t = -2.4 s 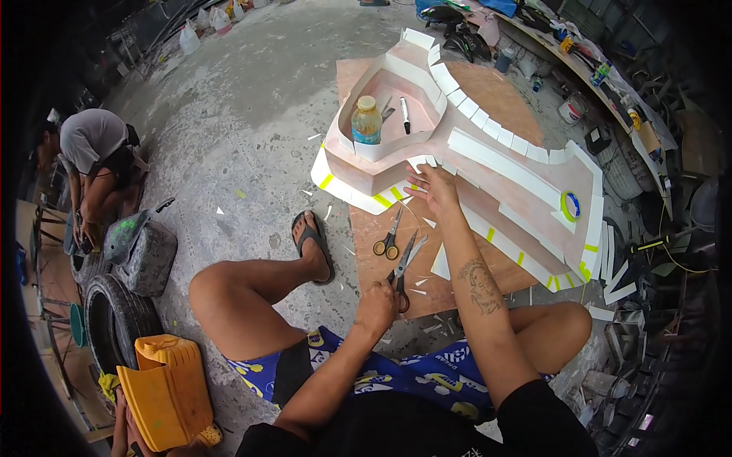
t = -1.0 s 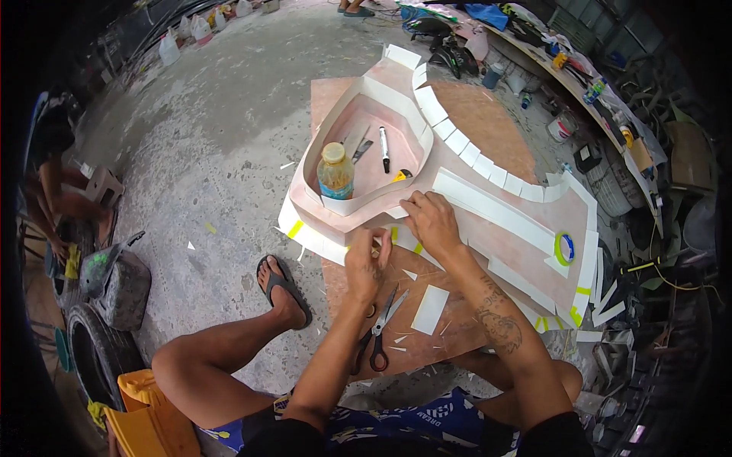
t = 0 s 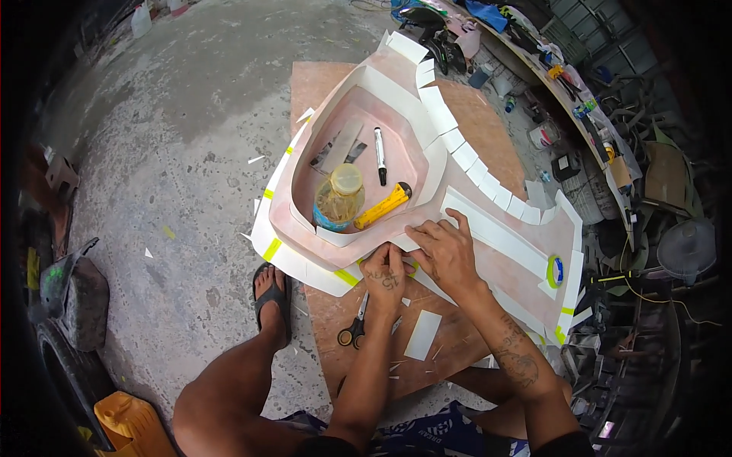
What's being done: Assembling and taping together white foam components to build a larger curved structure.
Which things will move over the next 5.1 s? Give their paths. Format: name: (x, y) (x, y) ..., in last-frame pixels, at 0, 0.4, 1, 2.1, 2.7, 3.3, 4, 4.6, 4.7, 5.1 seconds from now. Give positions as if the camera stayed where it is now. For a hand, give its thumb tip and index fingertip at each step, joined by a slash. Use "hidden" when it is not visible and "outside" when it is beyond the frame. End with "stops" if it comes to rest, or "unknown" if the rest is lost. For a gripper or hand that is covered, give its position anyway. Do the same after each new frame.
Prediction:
left hand: (395, 243)/(405, 251) (393, 244)/(405, 251) (400, 243)/(406, 252) (384, 244)/(393, 250) (381, 240)/(394, 240) (387, 239)/(394, 240) (388, 240)/(394, 238) (392, 238)/(402, 242) stops
right hand: (416, 250)/(412, 230) (416, 251)/(412, 229) (416, 250)/(416, 232) (414, 250)/(409, 229) (412, 246)/(399, 228) (401, 245)/(396, 232) (410, 253)/(399, 235) (418, 250)/(406, 230) (418, 250)/(406, 230) (424, 251)/(416, 229)

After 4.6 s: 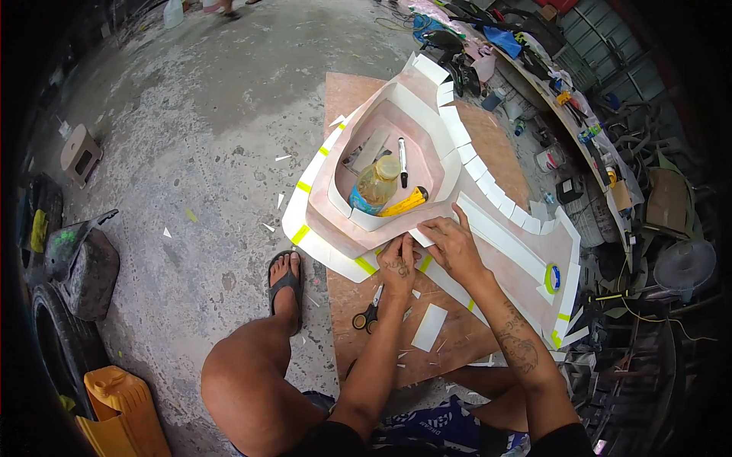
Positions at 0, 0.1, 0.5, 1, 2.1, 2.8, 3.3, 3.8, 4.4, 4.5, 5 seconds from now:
left hand: (407, 234)/(415, 240) (407, 234)/(416, 240) (413, 235)/(417, 240) (414, 236)/(418, 236) (413, 234)/(417, 237) (413, 234)/(417, 237) (415, 235)/(419, 234) (413, 242)/(418, 237) (417, 246)/(416, 244) stops

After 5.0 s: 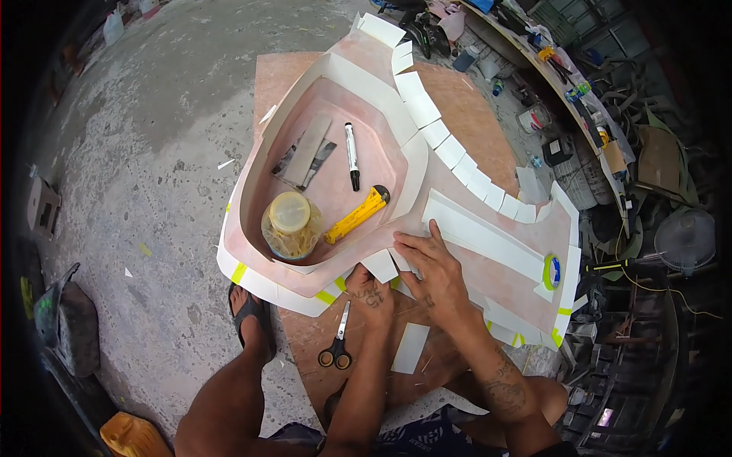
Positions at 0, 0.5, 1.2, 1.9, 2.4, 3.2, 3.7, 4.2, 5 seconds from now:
white rectangular foam sheet: (411, 347) (411, 347) (411, 347) (411, 347) (411, 347) (411, 347) (411, 347) (396, 331) (398, 330)
left hand: (385, 263)/(382, 258) (387, 263)/(386, 257) (388, 263)/(387, 257) (387, 265)/(386, 260) (385, 263)/(386, 256) (372, 265)/(373, 259) (352, 304)/(350, 302) (349, 360)/(343, 356) (364, 365)/(358, 360)
right hand: (407, 272)/(401, 245) (405, 268)/(399, 244) (405, 275)/(398, 249) (404, 266)/(400, 241) (409, 274)/(396, 245) (402, 275)/(391, 244) (408, 341)/(422, 316) (388, 340)/(407, 312) (385, 333)/(410, 303)

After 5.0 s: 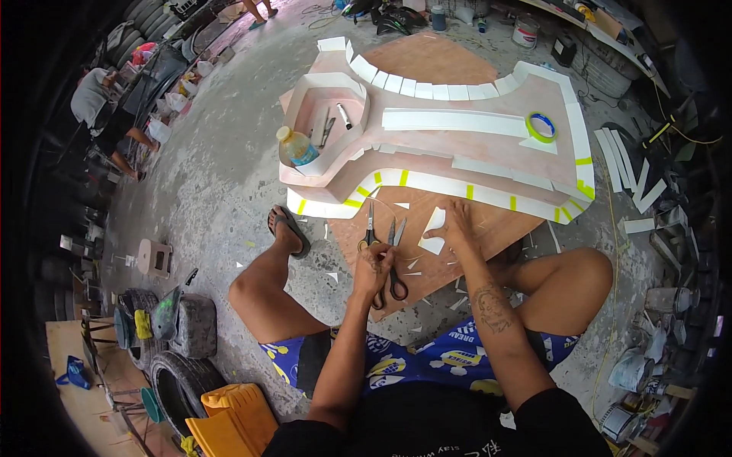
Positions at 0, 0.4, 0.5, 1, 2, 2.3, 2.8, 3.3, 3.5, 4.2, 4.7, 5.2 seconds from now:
left hand: (393, 249)/(393, 251) (404, 245)/(407, 250) (402, 245)/(408, 244) (412, 266)/(400, 229) (395, 273)/(384, 232) (387, 260)/(380, 244) (435, 249)/(419, 236) (429, 246)/(415, 231) (431, 245)/(415, 229) (427, 239)/(424, 232) (430, 241)/(425, 229) (433, 247)/(426, 230)
right hand: (426, 236)/(441, 206) (430, 225)/(438, 213) (420, 232)/(423, 223) (413, 234)/(410, 235) (396, 237)/(398, 240) (420, 227)/(427, 227) (435, 235)/(448, 207) (429, 234)/(440, 209) (429, 231)/(442, 208) (431, 235)/(444, 208) (438, 233)/(449, 208) (447, 217)/(456, 207)

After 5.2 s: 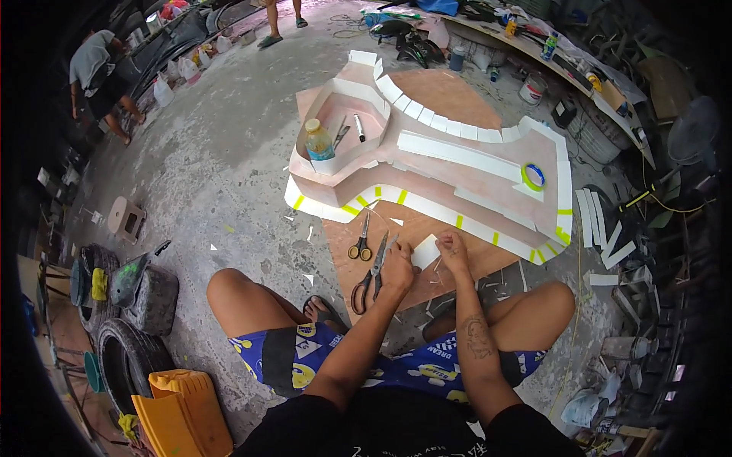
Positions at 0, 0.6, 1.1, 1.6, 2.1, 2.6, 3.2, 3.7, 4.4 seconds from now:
white rectangular foam sheet: (426, 252) (417, 251) (428, 230) (414, 228) (420, 230) (411, 231) (412, 261) stops
left hand: (411, 268)/(407, 252) (407, 264)/(401, 252) (452, 298)/(466, 288) (497, 453)/outside (518, 450)/(552, 448) (428, 351)/(416, 344) (399, 288)/(393, 293) (394, 274)/(396, 274) (379, 263)/(395, 252)
right hand: (427, 243)/(436, 236) (418, 244)/(432, 237) (432, 234)/(430, 226) (419, 232)/(418, 227) (422, 234)/(420, 228) (421, 235)/(418, 226) (424, 266)/(422, 259) (410, 249)/(406, 239) (398, 251)/(395, 243)

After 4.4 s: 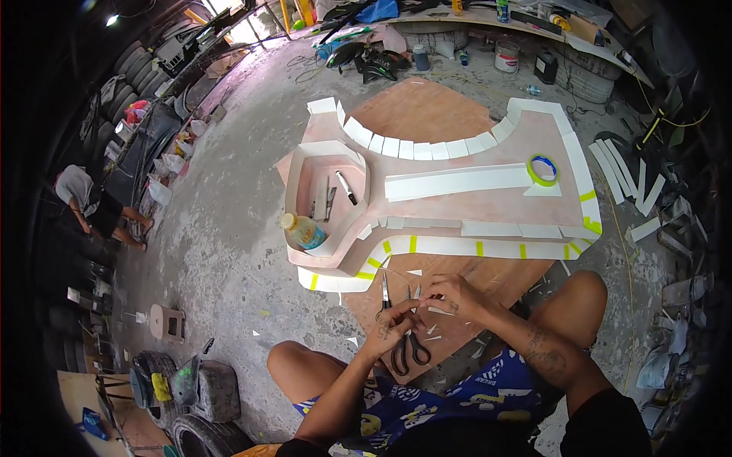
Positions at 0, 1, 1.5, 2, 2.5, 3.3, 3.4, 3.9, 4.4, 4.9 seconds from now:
white rectangular foam sheet: (446, 305) (446, 305) (446, 305) (446, 305) (446, 305) (446, 305) (446, 305) (456, 304) (476, 298) (489, 326)
left hand: (411, 320)/(425, 303) (425, 325)/(432, 316) (421, 317)/(428, 306) (409, 308)/(414, 291) (423, 318)/(431, 300) (422, 317)/(430, 296) (405, 306)/(409, 294) (397, 305)/(399, 299) (433, 326)/(427, 316) (470, 331)/(465, 330)
right hand: (425, 307)/(421, 298) (436, 314)/(439, 309) (436, 306)/(440, 299) (444, 290)/(450, 282) (443, 292)/(437, 288) (444, 293)/(439, 288) (446, 284)/(452, 279) (458, 309)/(454, 289) (473, 298)/(471, 288) (490, 325)/(492, 317)

